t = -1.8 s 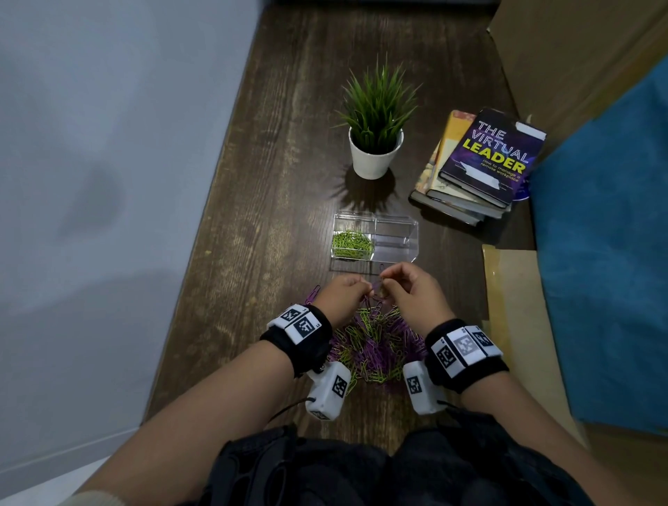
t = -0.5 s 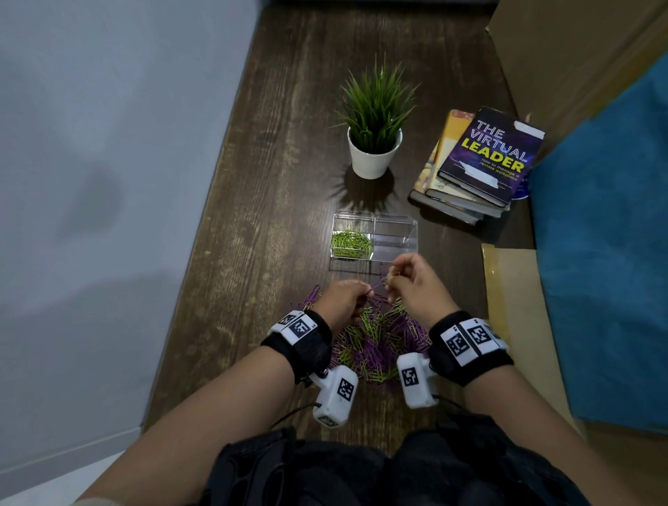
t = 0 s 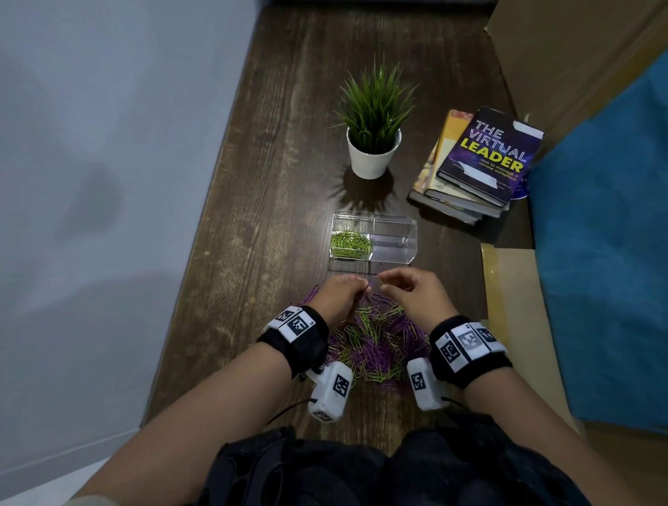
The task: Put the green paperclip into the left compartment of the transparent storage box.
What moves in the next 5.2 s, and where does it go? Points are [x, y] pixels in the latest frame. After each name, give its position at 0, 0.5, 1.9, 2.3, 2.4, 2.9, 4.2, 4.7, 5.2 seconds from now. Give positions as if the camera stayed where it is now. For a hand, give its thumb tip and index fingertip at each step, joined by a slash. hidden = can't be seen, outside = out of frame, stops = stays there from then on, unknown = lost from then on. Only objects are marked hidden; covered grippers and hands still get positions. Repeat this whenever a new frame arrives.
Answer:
green paperclip: [378, 279] [404, 264] hidden hidden hidden hidden [364, 238] hidden hidden
left hand: [363, 282]/[368, 293] [359, 283]/[360, 296] [319, 291]/[317, 295] [283, 296]/[296, 290] [291, 292]/[301, 300] [306, 307]/[300, 309] [342, 230]/[352, 224] [316, 311]/[307, 310] [311, 306]/[306, 307]
right hand: [382, 288]/[379, 281] [405, 275]/[403, 261] [360, 285]/[353, 286] [336, 286]/[330, 290] [345, 282]/[339, 285] [324, 300]/[325, 296] [369, 239]/[361, 241] [339, 274]/[337, 276] [335, 317]/[335, 318]

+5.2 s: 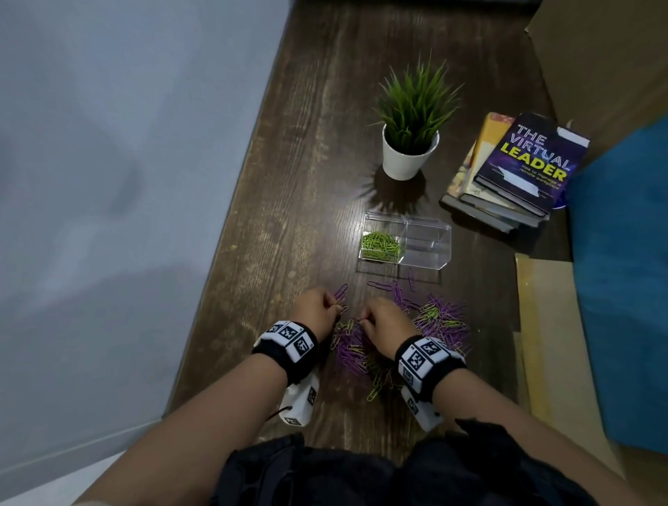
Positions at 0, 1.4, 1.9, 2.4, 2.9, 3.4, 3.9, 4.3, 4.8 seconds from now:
left hand: [338, 306]/[334, 307] [338, 300]/[328, 307] [334, 302]/[328, 302] [322, 292]/[326, 294] [313, 297]/[324, 301] [336, 304]/[328, 301] [326, 301]/[321, 301] [310, 300]/[325, 295] [330, 331]/[325, 327]
right hand: [363, 320]/[363, 321] [372, 312]/[370, 310] [370, 316]/[374, 314] [380, 304]/[377, 297] [343, 317]/[343, 317] [352, 310]/[349, 307] [339, 309]/[339, 304] [369, 299]/[366, 302] [345, 331]/[350, 330]

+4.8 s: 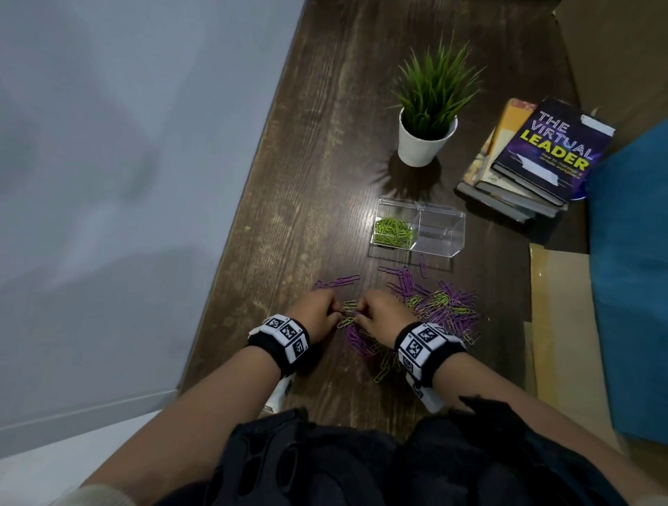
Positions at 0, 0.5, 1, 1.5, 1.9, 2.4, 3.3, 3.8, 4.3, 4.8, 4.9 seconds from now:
small bunch of green paperclips: [350, 308] [350, 308] [350, 308] [352, 309] [359, 305] [398, 249] hidden hidden hidden hidden hidden
small bunch of green paperclips: hidden hidden hidden hidden [350, 293] [354, 291] [357, 286] [381, 219] [400, 225] hidden hidden
left hand: [340, 313]/[335, 309] [325, 292]/[321, 288] [352, 302]/[351, 295] [348, 301]/[344, 295] [349, 298]/[347, 297] [347, 293]/[345, 290] [353, 289]/[347, 281] [378, 219]/[378, 220] [388, 224]/[399, 217] [358, 283]/[350, 281] [358, 283]/[353, 282]
right hand: [355, 314]/[360, 312] [385, 291]/[388, 290] [370, 313]/[373, 315] [356, 312]/[360, 302] [364, 310]/[369, 311] [394, 251]/[402, 252] [378, 266]/[377, 267] [379, 291]/[378, 291] [391, 291]/[389, 297] [373, 316]/[369, 318] [372, 307]/[372, 310]

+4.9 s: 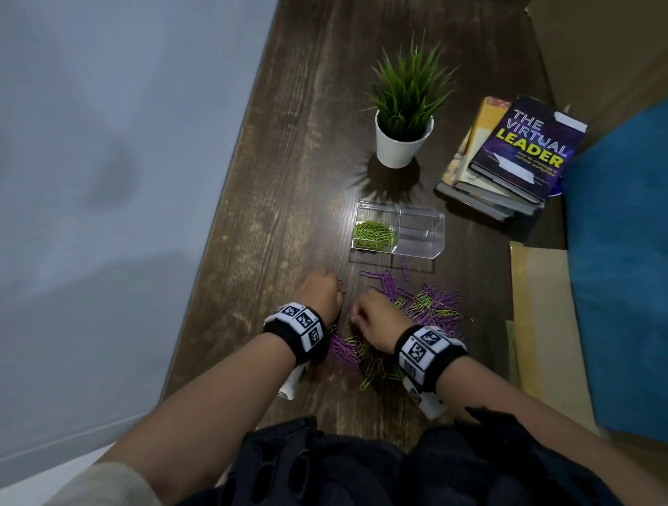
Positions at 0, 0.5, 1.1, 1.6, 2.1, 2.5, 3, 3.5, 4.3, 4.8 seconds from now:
green paperclip: hidden hidden hidden hidden hidden hidden hidden [395, 319] [403, 302] [377, 221]
green paperclip: hidden hidden hidden hidden hidden hidden hidden hidden [365, 318] [345, 272]
left hand: [340, 290]/[335, 289] [316, 313]/[323, 313] [322, 314]/[319, 317] [318, 315]/[331, 319] [351, 332]/[344, 328] [340, 316]/[341, 312] [376, 320]/[371, 324] [360, 324]/[360, 323] [363, 322]/[359, 325] [341, 276]/[342, 289]
right hand: [354, 314]/[354, 317] [352, 320]/[351, 323] [358, 318]/[354, 317] [355, 309]/[358, 312] [397, 315]/[389, 322] [368, 345]/[373, 344] [397, 332]/[400, 331] [394, 325]/[402, 328] [408, 304]/[408, 306] [385, 220]/[379, 225]

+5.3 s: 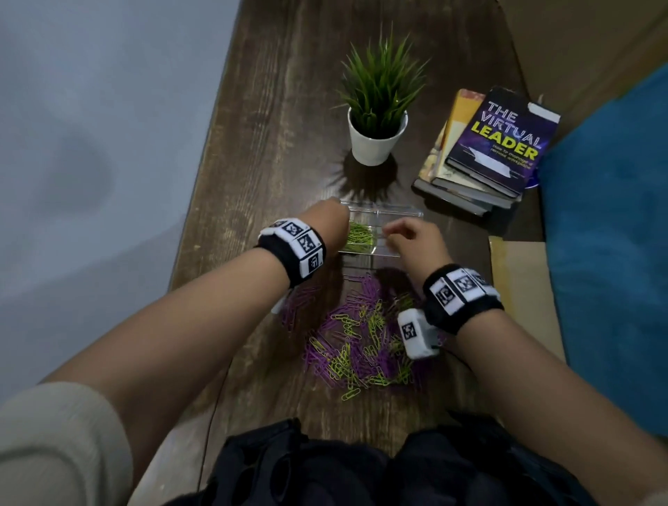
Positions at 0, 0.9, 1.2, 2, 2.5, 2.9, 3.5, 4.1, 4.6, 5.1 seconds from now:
left hand: [341, 223]/[339, 223] [345, 317]/[340, 310] [336, 310]/[333, 312] [343, 313]/[336, 315] [336, 310]/[332, 311] [332, 312]/[345, 307] [352, 315]/[347, 310] [327, 322]/[345, 321] [349, 334]/[344, 327] [356, 322]/[360, 311]
right hand: [393, 236]/[383, 231] [389, 292]/[387, 291] [376, 318]/[370, 308] [388, 306]/[377, 304] [369, 317]/[369, 316] [387, 312]/[381, 305] [376, 320]/[375, 321] [378, 320]/[382, 323] [376, 305]/[376, 306] [383, 301]/[381, 297]

